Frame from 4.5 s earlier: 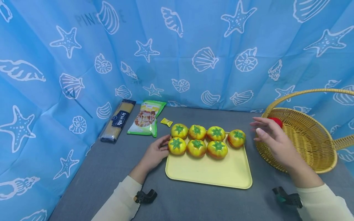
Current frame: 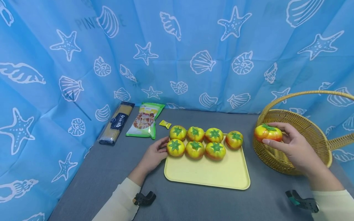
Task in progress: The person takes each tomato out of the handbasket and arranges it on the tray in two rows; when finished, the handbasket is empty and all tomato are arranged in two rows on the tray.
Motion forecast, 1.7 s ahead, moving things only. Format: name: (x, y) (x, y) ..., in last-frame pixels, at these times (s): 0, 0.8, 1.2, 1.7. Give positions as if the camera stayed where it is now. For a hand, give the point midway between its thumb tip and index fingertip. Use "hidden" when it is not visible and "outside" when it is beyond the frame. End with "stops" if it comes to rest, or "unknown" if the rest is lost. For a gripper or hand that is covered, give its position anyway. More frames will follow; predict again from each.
red and yellow tomato: (268, 134) (243, 150) (237, 155) (237, 155)
right hand: (269, 133) (244, 149) (240, 154) (241, 154)

